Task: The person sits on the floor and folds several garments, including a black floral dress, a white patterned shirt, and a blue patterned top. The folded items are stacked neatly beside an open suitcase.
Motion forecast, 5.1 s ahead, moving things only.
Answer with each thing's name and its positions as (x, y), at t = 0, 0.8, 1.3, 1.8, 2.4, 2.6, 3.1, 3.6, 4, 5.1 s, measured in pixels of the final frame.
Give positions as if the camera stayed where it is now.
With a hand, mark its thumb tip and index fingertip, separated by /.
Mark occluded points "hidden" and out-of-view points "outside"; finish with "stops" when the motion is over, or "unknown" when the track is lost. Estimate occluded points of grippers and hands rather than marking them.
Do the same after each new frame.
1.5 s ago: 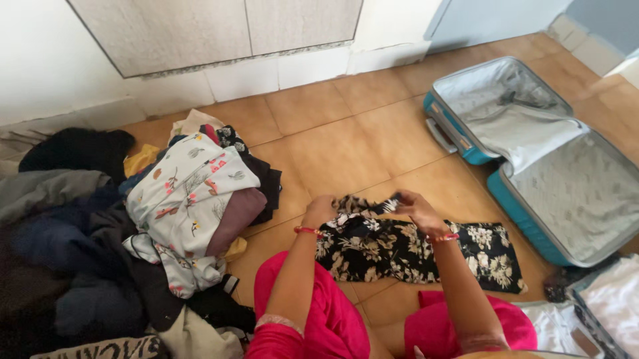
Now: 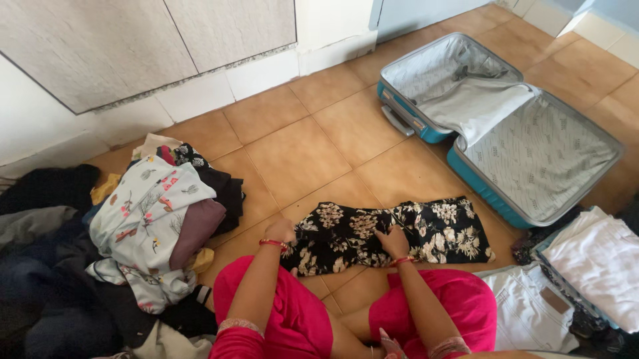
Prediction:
black floral dress: (384, 234) (362, 236) (355, 239) (359, 233) (378, 231) (380, 233) (382, 233) (380, 233) (383, 232) (356, 228)
left hand: (291, 238)/(289, 232) (288, 230)/(284, 223) (295, 209)/(288, 199) (294, 204)/(289, 201) (284, 203)/(283, 203) (285, 200)/(281, 205) (296, 204)/(287, 215) (298, 202)/(295, 201) (298, 203)/(290, 194) (283, 203)/(276, 195)
right hand: (374, 231)/(389, 228) (312, 156)/(308, 149) (312, 152)/(311, 149) (306, 152)/(308, 145) (339, 250)/(330, 251) (326, 262)/(318, 260) (315, 241)/(308, 235) (310, 255)/(298, 251) (296, 268)/(289, 257) (314, 218)/(308, 218)

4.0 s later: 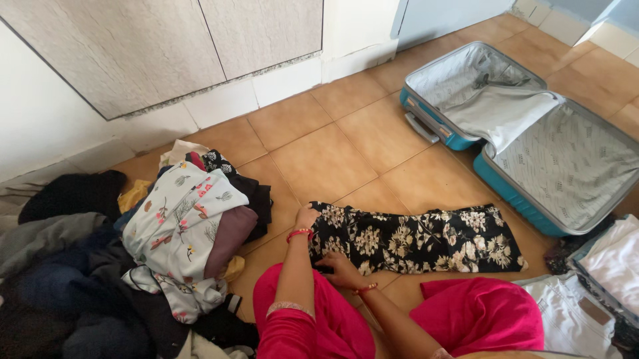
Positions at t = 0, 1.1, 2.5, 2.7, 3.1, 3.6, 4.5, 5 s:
black floral dress: (411, 240) (386, 236) (413, 239) (409, 237) (411, 232) (399, 228) (385, 230) (382, 232)
left hand: (322, 210)/(312, 200) (310, 210)/(302, 202) (317, 218)/(313, 219) (318, 226)/(314, 227) (329, 233)/(325, 233) (398, 252)/(397, 226) (350, 228)/(357, 228) (311, 230)/(324, 218)
right hand: (324, 276)/(317, 265) (343, 226)/(335, 225) (449, 242)/(445, 225) (444, 246)/(442, 226) (446, 237)/(445, 216) (339, 206)/(343, 178) (377, 242)/(377, 214) (373, 243)/(378, 213)

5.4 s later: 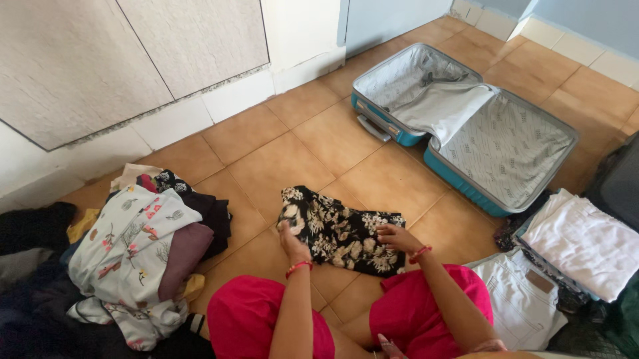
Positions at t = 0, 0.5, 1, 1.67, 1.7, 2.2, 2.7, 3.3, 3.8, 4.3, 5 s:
black floral dress: (343, 233) (381, 236) (380, 241) (367, 234) (366, 233) (368, 235) (398, 267) outside (600, 328) (597, 308) (601, 324)
left hand: (281, 221)/(284, 216) (374, 261)/(368, 266) (349, 251)/(338, 242) (354, 248)/(318, 242) (357, 250)/(318, 243) (346, 250)/(313, 244) (343, 248)/(341, 247) (509, 274)/(502, 263) (480, 300)/(473, 269) (491, 312)/(508, 296) (495, 289)/(500, 269)
right hand: (377, 236)/(374, 227) (394, 218)/(383, 226) (396, 236)/(410, 231) (375, 232)/(376, 215) (375, 233)/(377, 215) (375, 238)/(388, 231) (375, 249)/(374, 238) (582, 324)/(630, 314) (530, 343)/(568, 333) (508, 309)/(529, 300) (498, 296)/(525, 288)

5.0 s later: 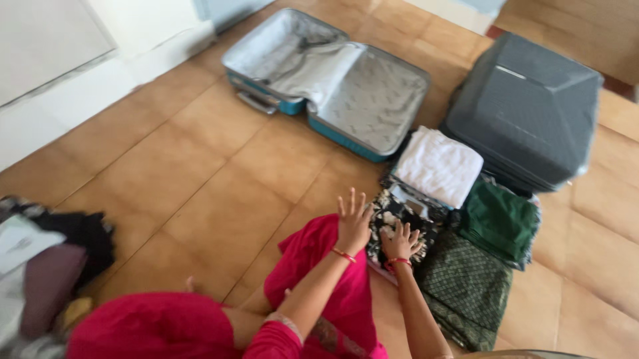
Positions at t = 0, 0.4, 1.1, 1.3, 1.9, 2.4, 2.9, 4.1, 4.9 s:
black floral dress: (401, 225) (384, 227) stops
pale blue patterned shirt: (18, 264) (18, 264) (18, 264) (18, 264) (33, 282) (216, 232) (260, 228) (265, 254) (259, 250)
left hand: (369, 223)/(370, 205) (188, 240)/(171, 230) (65, 272)/(36, 279) (56, 283)/(29, 287) (95, 246)/(56, 247) (266, 266)/(268, 250) (229, 241)/(211, 223) (268, 264)/(258, 251) (199, 241)/(204, 234)
right hand: (377, 228)/(397, 215) (295, 219)/(302, 200) (235, 270)/(231, 250) (236, 270)/(232, 249) (231, 267)/(229, 244) (234, 255)/(236, 237) (255, 245)/(241, 245) (277, 246)/(269, 229) (269, 261)/(267, 262)

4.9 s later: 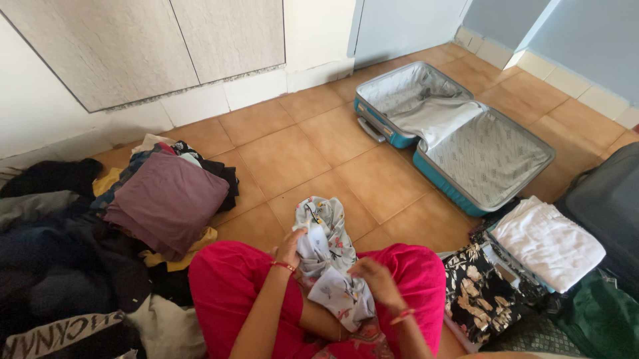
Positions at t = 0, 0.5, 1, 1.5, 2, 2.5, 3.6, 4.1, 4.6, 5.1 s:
pale blue patterned shirt: (329, 261) (323, 250) (316, 239) (340, 237) (332, 260) (299, 158) (340, 177) (335, 184) (335, 187) (331, 185)
left hand: (303, 227)/(306, 223) (292, 226)/(291, 222) (285, 230)/(278, 222) (326, 240)/(330, 237) (336, 300)/(337, 289) (210, 142)/(205, 141) (326, 266)/(334, 247) (332, 265)/(335, 263) (310, 251)/(312, 247) (327, 239)/(324, 234)
right hand: (357, 270)/(354, 270) (312, 300)/(315, 284) (330, 259)/(329, 260) (391, 232)/(378, 224) (358, 261)/(355, 270) (405, 107)/(401, 98) (405, 202)/(408, 197) (385, 216)/(387, 217) (409, 209)/(426, 201) (414, 207)/(418, 210)

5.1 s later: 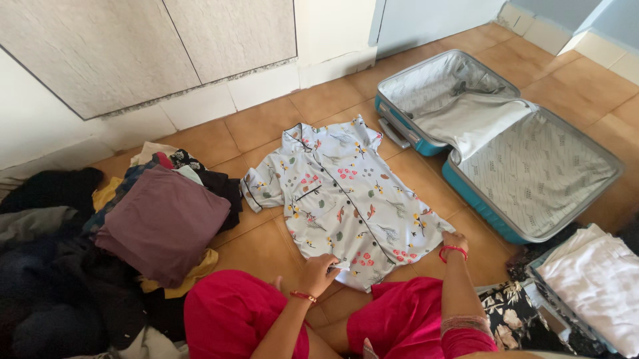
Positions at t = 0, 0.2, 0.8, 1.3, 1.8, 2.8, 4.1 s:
pale blue patterned shirt: (346, 202) (346, 202) (322, 206) (322, 206) (320, 214) (390, 290) (355, 221)
left hand: (341, 269)/(336, 263) (344, 269)/(338, 267) (341, 271)/(342, 265) (343, 271)/(345, 261) (335, 279)/(340, 267) (374, 302)/(379, 299) (313, 254)/(315, 237)
right hand: (442, 228)/(446, 231) (442, 221)/(446, 224) (351, 266)/(349, 258) (349, 279)/(349, 265) (365, 290)/(361, 289) (544, 297)/(541, 299) (446, 235)/(445, 228)

